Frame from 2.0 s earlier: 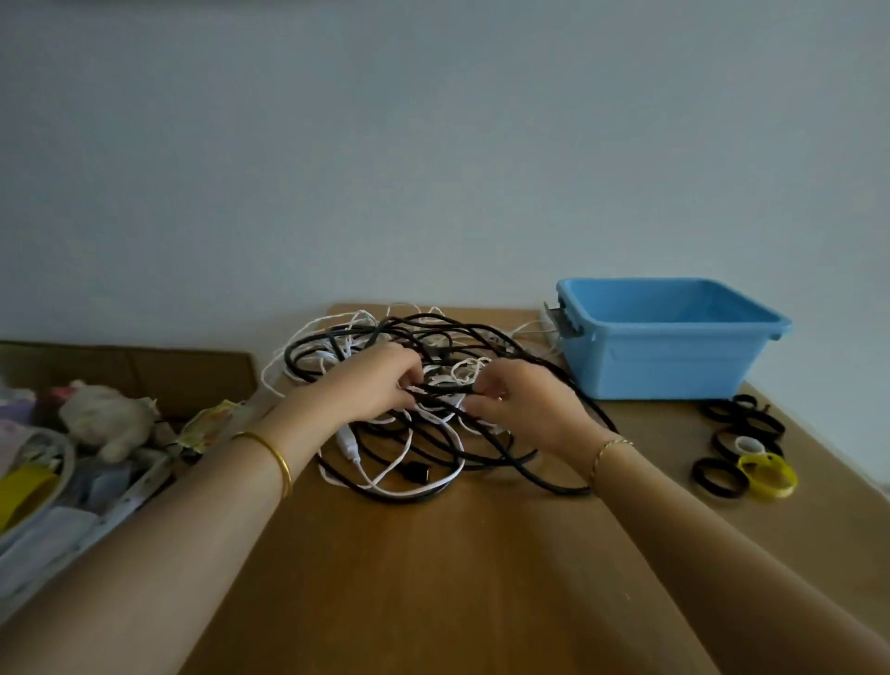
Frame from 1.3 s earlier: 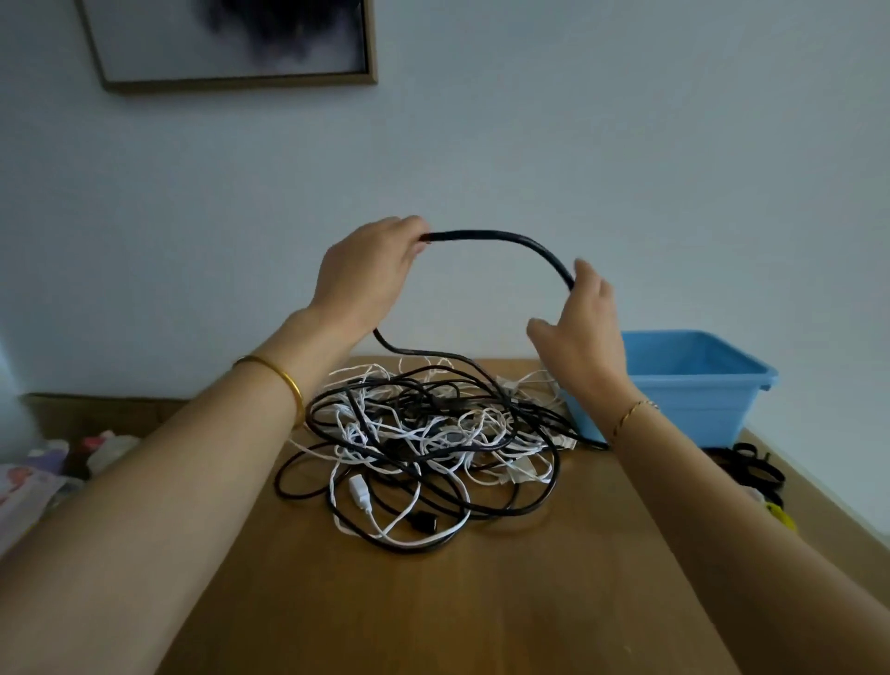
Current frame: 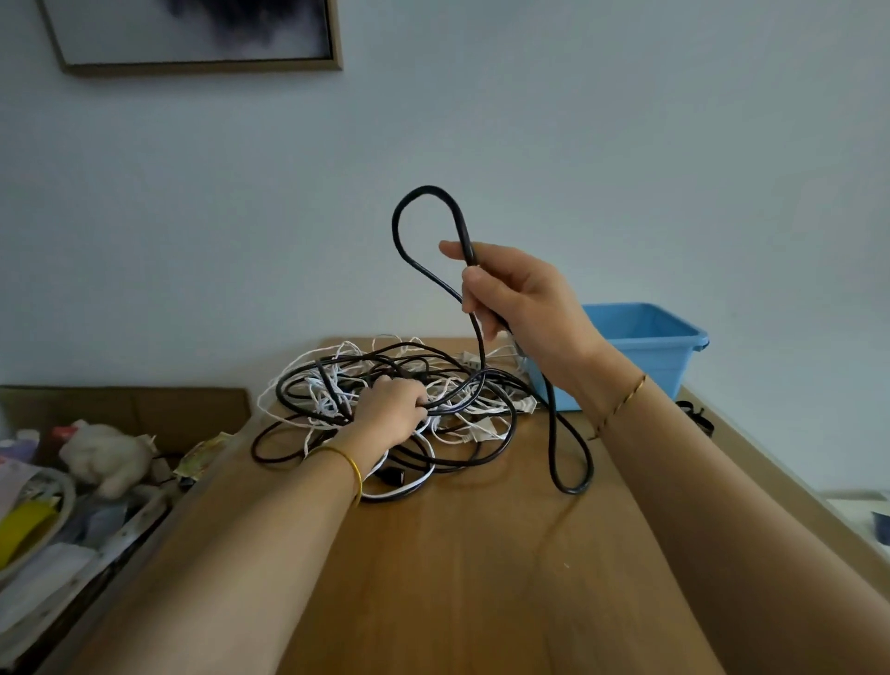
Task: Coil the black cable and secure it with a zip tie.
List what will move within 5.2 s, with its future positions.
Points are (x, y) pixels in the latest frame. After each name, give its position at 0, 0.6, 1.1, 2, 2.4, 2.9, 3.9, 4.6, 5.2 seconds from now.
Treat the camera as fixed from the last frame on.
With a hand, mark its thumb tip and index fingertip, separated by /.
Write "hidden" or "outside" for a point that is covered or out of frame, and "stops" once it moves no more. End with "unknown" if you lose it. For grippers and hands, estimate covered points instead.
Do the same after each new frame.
thick black HDMI cable: (466, 271) (463, 288) (420, 271) (388, 307) (398, 310) (450, 317) (442, 287) (392, 225) (422, 246)
left hand: (423, 402)/(423, 400) (429, 268)/(435, 268) (407, 294)/(409, 300) (372, 224)/(376, 208) (375, 228)/(366, 204) (465, 297)/(480, 292) (436, 264)/(488, 268) (355, 147)/(393, 153) (436, 235)/(441, 256)
right hand: (471, 270)/(445, 245) (475, 279)/(463, 270) (441, 273)/(440, 274) (397, 363)/(404, 375) (411, 329)/(414, 341) (447, 320)/(435, 318) (471, 245)/(464, 238) (433, 311)/(429, 295) (495, 240)/(478, 230)

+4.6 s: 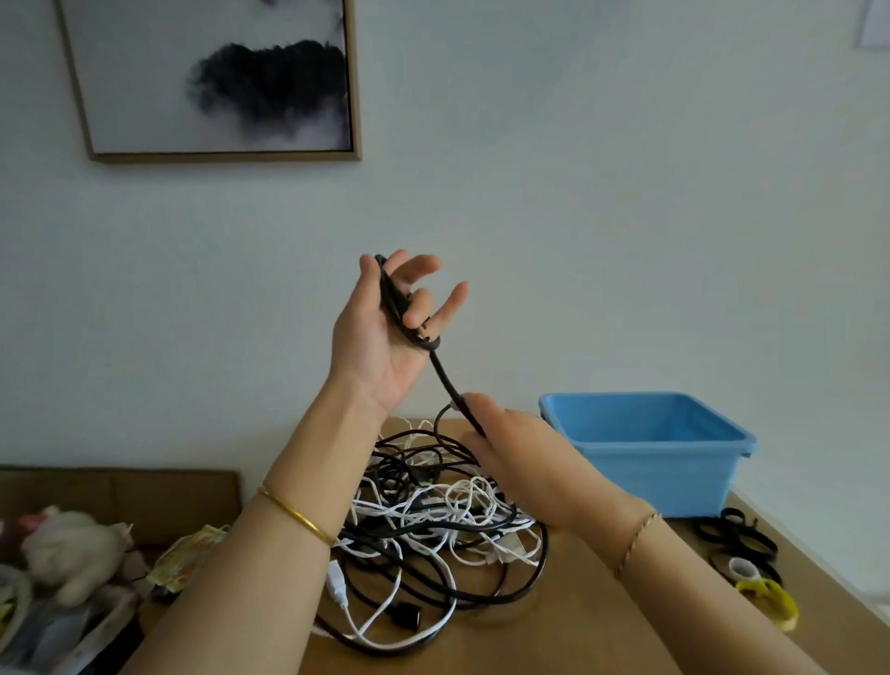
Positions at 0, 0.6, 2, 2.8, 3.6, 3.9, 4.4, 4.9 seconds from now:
thick black HDMI cable: (417, 331) (449, 353) (430, 324) (452, 369) (419, 352) (435, 344) (448, 333) (473, 433)
left hand: (381, 252)/(422, 259) (465, 341)/(469, 362) (432, 257)/(458, 281) (476, 357)/(463, 389) (390, 285)/(427, 302) (424, 271)/(475, 289) (500, 331)/(481, 327) (525, 379)/(511, 450)
right hand: (461, 426)/(455, 404) (532, 349)/(512, 338) (455, 468)/(451, 463) (511, 359)/(524, 352) (472, 449)/(467, 457) (465, 455)/(475, 452) (494, 469)/(476, 466) (584, 357)/(551, 337)

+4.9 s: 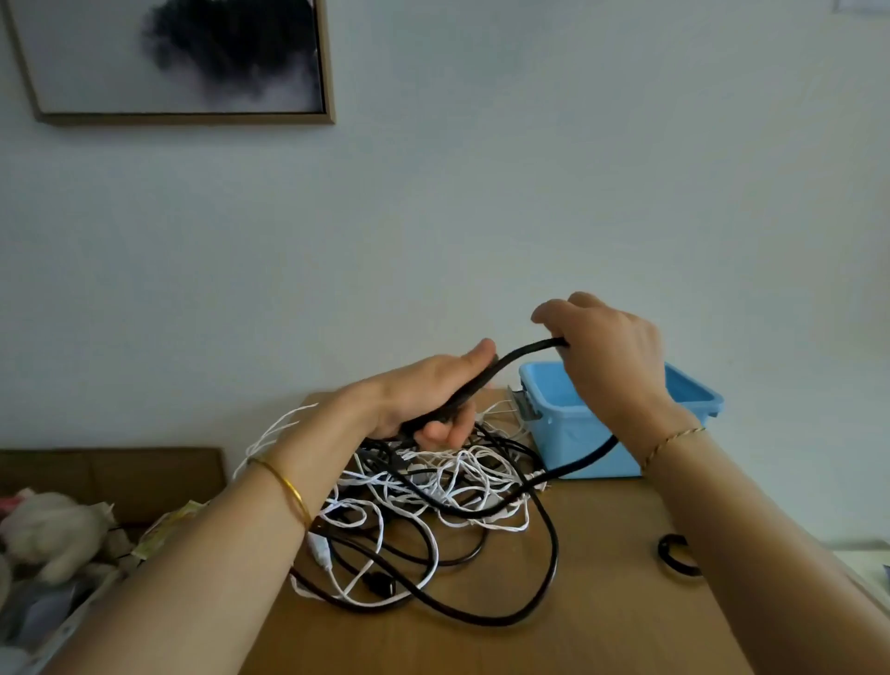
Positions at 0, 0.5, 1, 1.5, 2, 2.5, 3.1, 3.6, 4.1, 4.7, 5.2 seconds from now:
thick black HDMI cable: (452, 397) (481, 363) (425, 308) (427, 328) (427, 291) (440, 342) (473, 411) (484, 429) (484, 371) (477, 403) (478, 354)
left hand: (502, 341)/(489, 413) (503, 309)/(557, 349) (400, 248)/(439, 261) (393, 264)/(425, 273) (462, 291)/(456, 294) (498, 366)/(464, 360) (505, 388)/(513, 416) (523, 388)/(519, 420) (489, 323)/(510, 340) (504, 370)/(514, 392) (464, 282)/(516, 321)
right hand: (561, 320)/(529, 300) (511, 346)/(505, 352) (451, 446)/(456, 451) (449, 462)/(454, 465) (474, 449)/(452, 420) (541, 387)/(531, 390) (526, 363)/(512, 358) (519, 350)/(507, 346) (521, 391)/(521, 402) (543, 371)/(535, 383) (501, 410)/(503, 415)

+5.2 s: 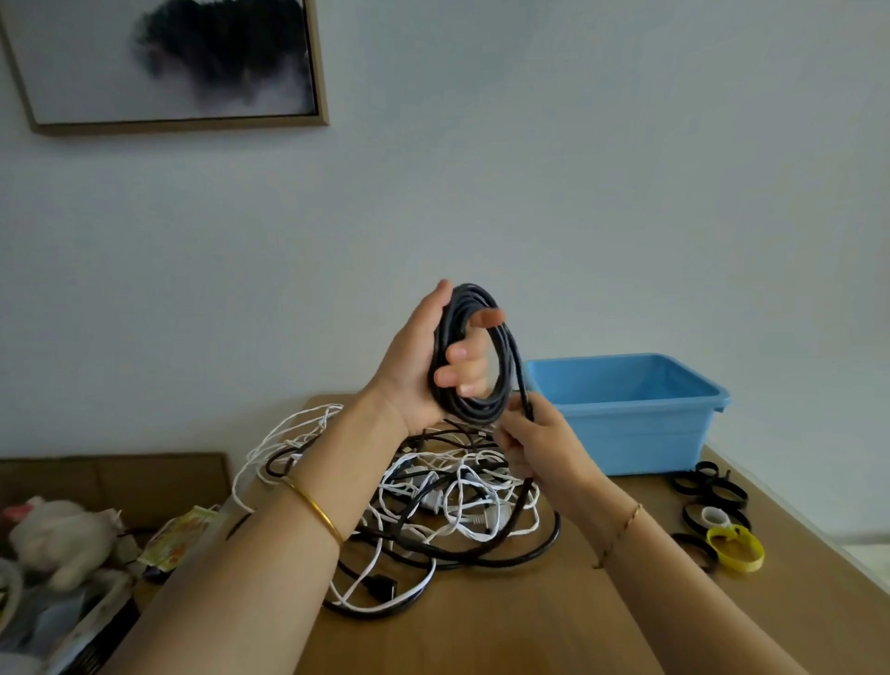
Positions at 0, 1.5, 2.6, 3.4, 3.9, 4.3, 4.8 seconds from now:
thick black HDMI cable: (473, 355) (464, 374) (410, 298) (406, 359) (346, 339) (414, 388) (449, 329)
left hand: (456, 282)/(509, 320) (497, 335)/(485, 381) (375, 226)/(408, 240) (441, 327)/(448, 336) (391, 351)/(385, 365) (455, 371)/(465, 389) (441, 264)/(464, 260)
right hand: (499, 411)/(502, 417) (543, 345)/(528, 330) (450, 471)/(447, 461) (496, 380)/(520, 406) (515, 362)/(525, 327) (531, 332)/(518, 318) (468, 404)/(458, 392)

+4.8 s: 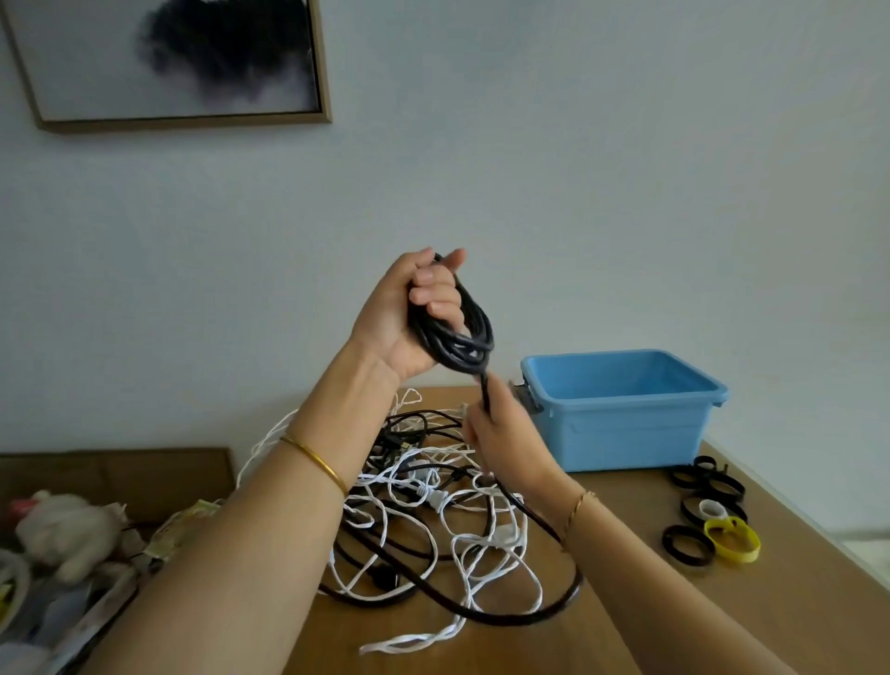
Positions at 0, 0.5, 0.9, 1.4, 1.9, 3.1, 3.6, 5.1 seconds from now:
thick black HDMI cable: (452, 323) (395, 302) (430, 283) (449, 341) (479, 406) (426, 320) (434, 370) (469, 378)
left hand: (444, 258)/(467, 255) (418, 283)/(415, 269) (478, 295)/(469, 285) (512, 352)/(482, 374) (516, 387)/(531, 413) (458, 318)/(464, 348) (477, 400)/(466, 388) (463, 337)/(483, 350)
right hand: (470, 397)/(460, 386) (485, 435)/(471, 439) (512, 403)/(483, 368) (587, 343)/(573, 352) (546, 309)/(543, 309) (482, 462)/(480, 465) (489, 465)/(502, 482) (551, 359)/(488, 372)

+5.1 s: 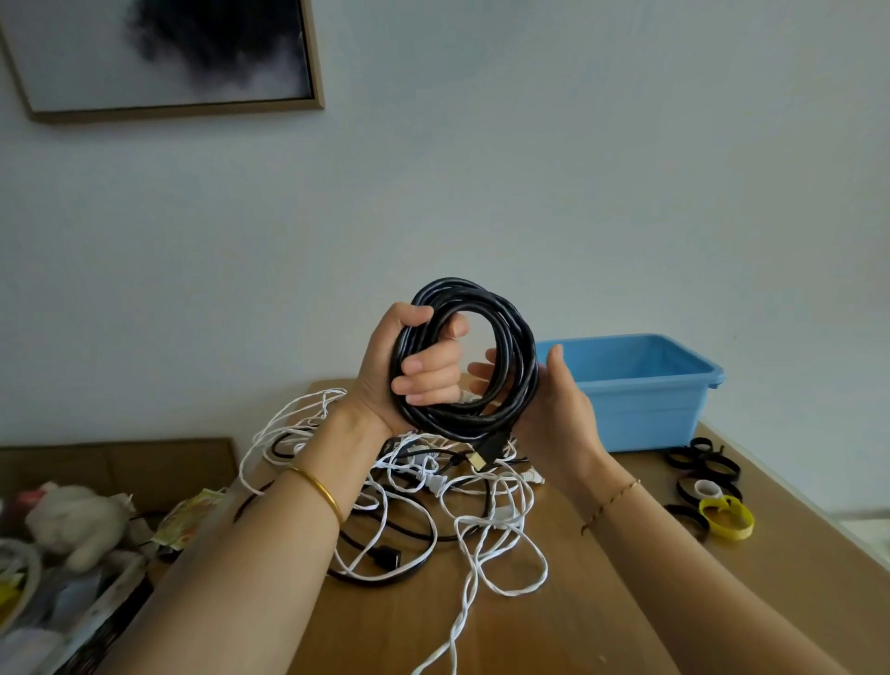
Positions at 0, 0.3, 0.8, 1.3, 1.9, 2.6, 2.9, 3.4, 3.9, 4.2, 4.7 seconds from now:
thick black HDMI cable: (464, 362) (478, 380) (531, 456) (578, 493) (560, 470) (554, 455) (547, 450) (543, 444) (547, 413) (553, 426) (562, 440)
black cable tie strap: (687, 522) (687, 522) hidden hidden (683, 525) (643, 482) (645, 463) (605, 490) (551, 430) (561, 410) (574, 381)
left hand: (457, 321)/(476, 333) (465, 345)/(484, 359) (519, 404)/(531, 413) (566, 409)/(566, 437) (533, 399)/(537, 416) (533, 382)/(549, 384) (524, 378)/(539, 382) (525, 371)/(535, 372) (526, 353)/(518, 345) (537, 356)/(543, 367) (547, 367)/(553, 402)
right hand: (546, 342)/(484, 356) (500, 376)/(492, 379) (553, 431)/(555, 437) (591, 458)/(593, 433) (685, 498)/(688, 514) (652, 455)/(630, 450) (652, 445)/(641, 446) (582, 461)/(565, 455) (546, 435)/(545, 433) (584, 403)/(585, 404) (577, 403)/(595, 383)

